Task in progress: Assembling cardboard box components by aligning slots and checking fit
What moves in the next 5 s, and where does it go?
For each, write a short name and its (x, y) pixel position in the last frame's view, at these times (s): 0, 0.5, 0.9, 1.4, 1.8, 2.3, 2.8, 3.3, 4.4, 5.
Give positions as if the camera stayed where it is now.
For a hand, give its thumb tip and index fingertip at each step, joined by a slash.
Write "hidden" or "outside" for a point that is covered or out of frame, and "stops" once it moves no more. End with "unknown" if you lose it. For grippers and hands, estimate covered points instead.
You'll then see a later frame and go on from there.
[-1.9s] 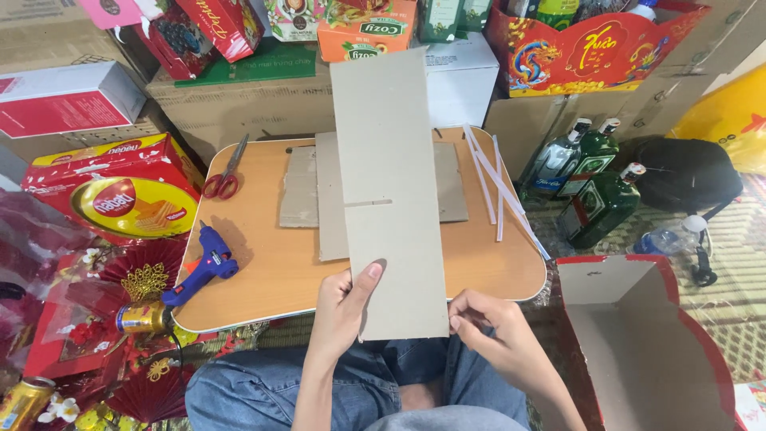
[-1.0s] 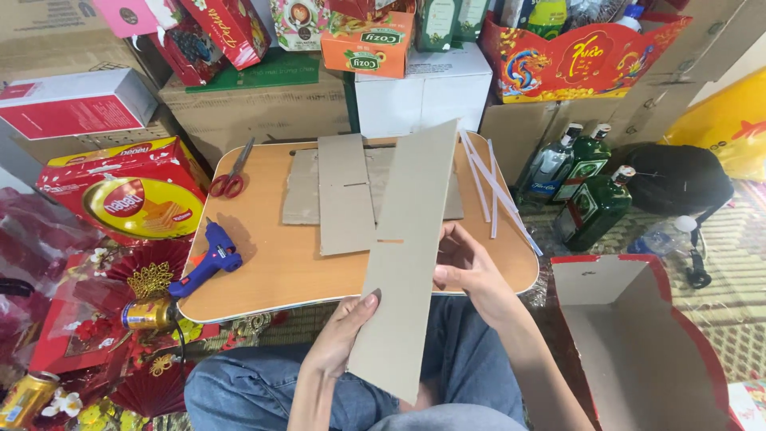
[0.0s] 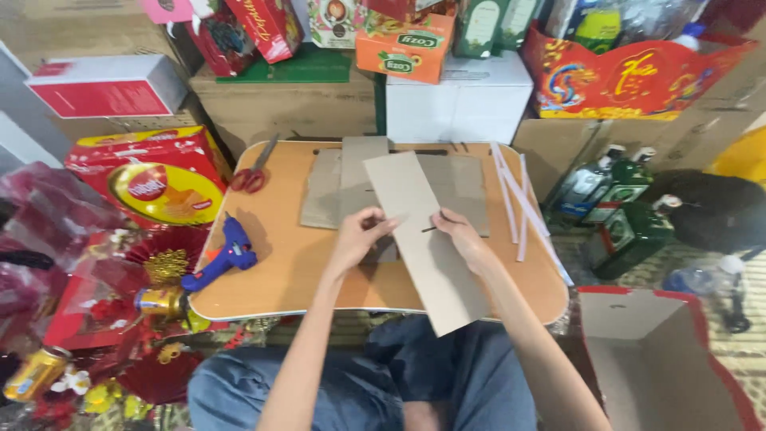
long slotted cardboard strip: (423, 237) (429, 254) (431, 260) (430, 259) (431, 261) (430, 262) (454, 274) (462, 288) (462, 299) (458, 309)
left hand: (393, 226)/(384, 227) (369, 209)/(351, 192) (347, 204)/(350, 197) (330, 202)/(344, 195) (344, 206)/(345, 196) (341, 204)/(347, 201) (378, 219)/(376, 226) (386, 224)/(388, 228) (388, 234)/(390, 241) (388, 238)/(388, 244)
right hand: (430, 214)/(435, 209) (438, 235)/(434, 233) (436, 240)/(431, 242) (438, 242)/(433, 240) (439, 243)/(433, 241) (432, 242)/(429, 237) (458, 253)/(468, 262) (388, 213)/(389, 211) (396, 233)/(386, 230) (400, 235)/(394, 237)

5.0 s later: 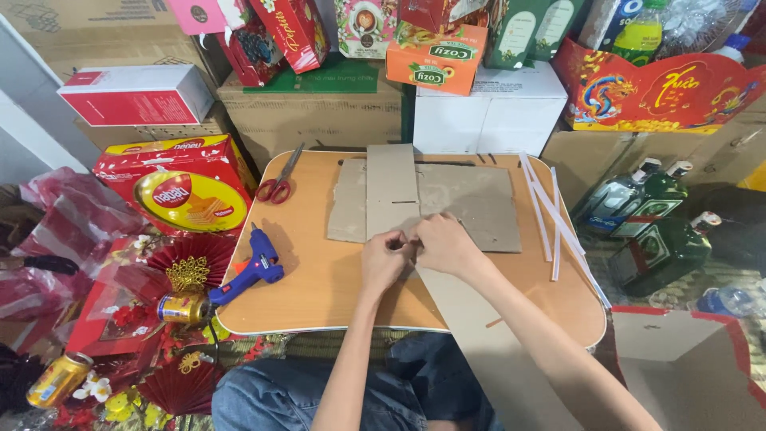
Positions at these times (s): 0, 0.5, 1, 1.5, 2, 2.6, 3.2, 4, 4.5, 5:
long slotted cardboard strip: (483, 326) (454, 334) (457, 340) (474, 331) (483, 330) (458, 321) (469, 318) (473, 318) (481, 318) (482, 319)
left hand: (409, 250)/(409, 255) (404, 242)/(404, 248) (409, 246)/(407, 253) (412, 249)/(408, 255) (414, 246)/(412, 255) (413, 245)/(410, 252) (208, 356)/(209, 331) (430, 220)/(428, 227) (421, 214)/(421, 232) (428, 223)/(422, 231)
right hand: (423, 246)/(417, 248) (410, 244)/(418, 244) (420, 248)/(419, 247) (428, 246)/(415, 246) (422, 246)/(416, 249) (428, 223)/(425, 230) (439, 218)/(431, 221) (433, 216)/(430, 223) (428, 218)/(432, 232) (426, 216)/(431, 231)

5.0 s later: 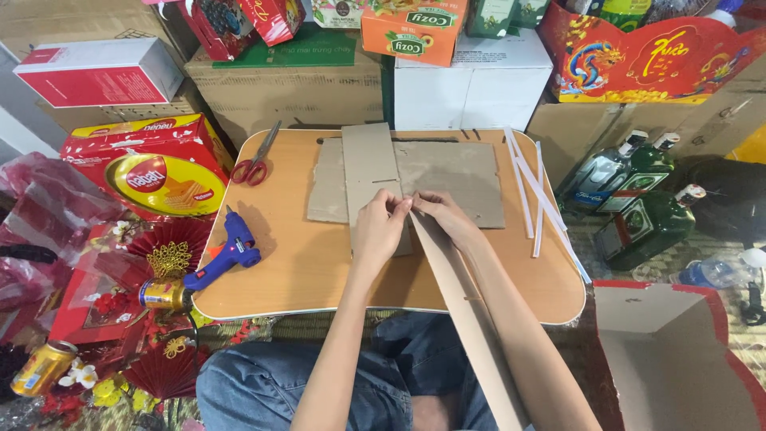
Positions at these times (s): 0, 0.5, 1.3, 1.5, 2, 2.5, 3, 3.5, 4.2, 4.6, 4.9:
long slotted cardboard strip: (464, 300) (465, 300) (466, 302) (466, 302) (433, 318) (428, 316) (425, 318) (416, 318) stops
left hand: (407, 203)/(402, 212) (393, 198)/(398, 203) (331, 192)/(348, 192) (382, 193)/(391, 217) (397, 217)/(405, 225) (392, 213)/(407, 218) (407, 223)/(400, 234) (401, 219)/(403, 231) stops
right hand: (407, 197)/(413, 211) (406, 199)/(415, 213) (407, 199)/(416, 215) (409, 196)/(412, 212) (437, 205)/(435, 206) (455, 223)/(455, 224) (458, 219)/(453, 216) (454, 216)/(453, 221) (451, 205)/(441, 205) (455, 205)/(443, 209) (446, 218)/(444, 223)

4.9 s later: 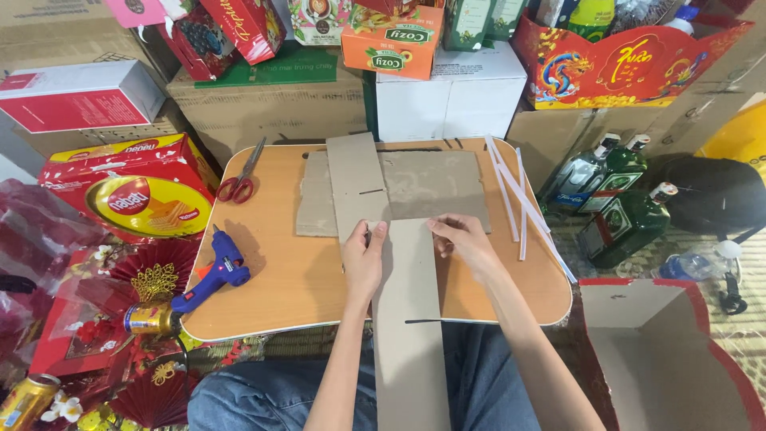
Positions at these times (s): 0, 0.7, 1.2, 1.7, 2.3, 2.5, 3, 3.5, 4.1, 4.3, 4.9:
left hand: (382, 226)/(383, 241) (389, 231)/(387, 247) (389, 230)/(385, 248) (389, 230)/(382, 250) (388, 228)/(380, 249) (387, 226)/(381, 247) (381, 225)/(377, 244) (382, 224)/(378, 244) (377, 222)/(375, 241) (370, 222)/(375, 239) (364, 225)/(372, 251)
right hand: (430, 224)/(428, 229) (436, 237)/(440, 237) (439, 232)/(439, 238) (446, 225)/(439, 235) (434, 223)/(436, 231) (433, 221)/(439, 228) (434, 211)/(422, 218) (428, 213)/(428, 226) (435, 210)/(442, 214) (481, 211)/(477, 229) (566, 342)/(569, 349)

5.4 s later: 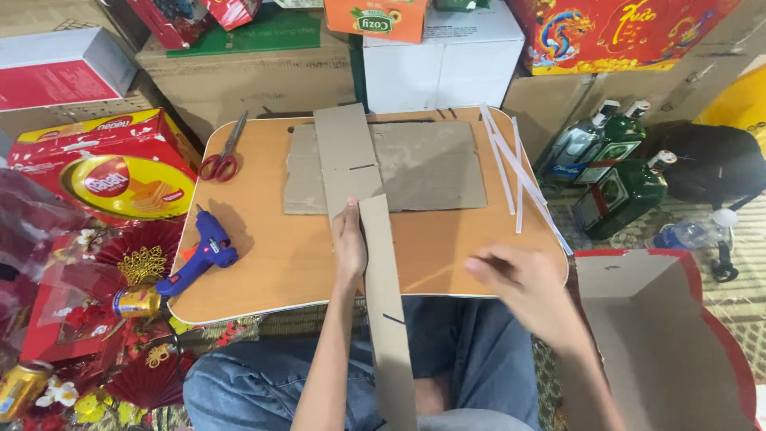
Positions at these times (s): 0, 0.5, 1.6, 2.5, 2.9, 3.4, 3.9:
long slotted cardboard strip: (385, 315) (367, 317) (369, 315) (379, 317) stops
left hand: (350, 202)/(365, 223) (350, 194)/(364, 207) (352, 196)/(370, 215) (357, 190)/(367, 206) (354, 187)/(362, 198) stops
right hand: (472, 268)/(474, 269) (361, 226)/(354, 193) (364, 237)/(352, 196) (396, 189)/(378, 196) (402, 224)/(400, 218) (384, 247)/(381, 233) (384, 244)/(380, 236)

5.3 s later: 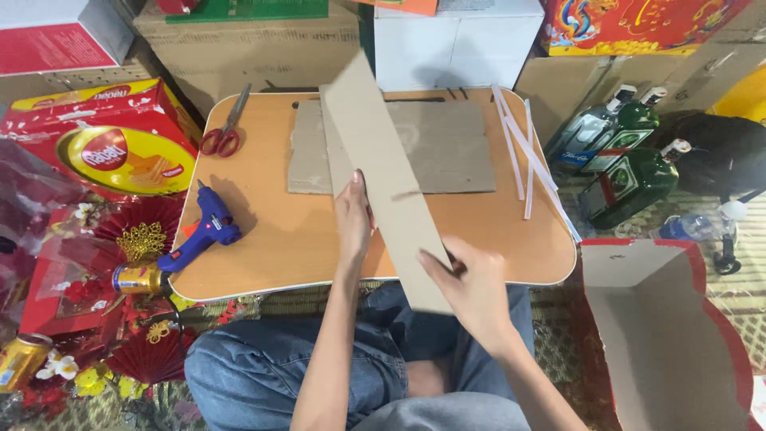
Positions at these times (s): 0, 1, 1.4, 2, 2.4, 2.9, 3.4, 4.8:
long slotted cardboard strip: (389, 194) (349, 183) (359, 179) (388, 176) (403, 140) (381, 125) (361, 119) (348, 119)
left hand: (354, 174)/(371, 201) (338, 184)/(365, 198) (335, 183)/(362, 206) (376, 182)/(378, 190) (386, 181)/(385, 202) (363, 178)/(373, 195) (355, 174)/(363, 189) (351, 174)/(362, 185)
right hand: (424, 262)/(428, 252) (394, 312)/(397, 266) (426, 290)/(430, 276) (461, 259)/(462, 258) (453, 232)/(454, 232) (428, 213)/(430, 221) (424, 198)/(423, 211) (425, 192)/(410, 201)

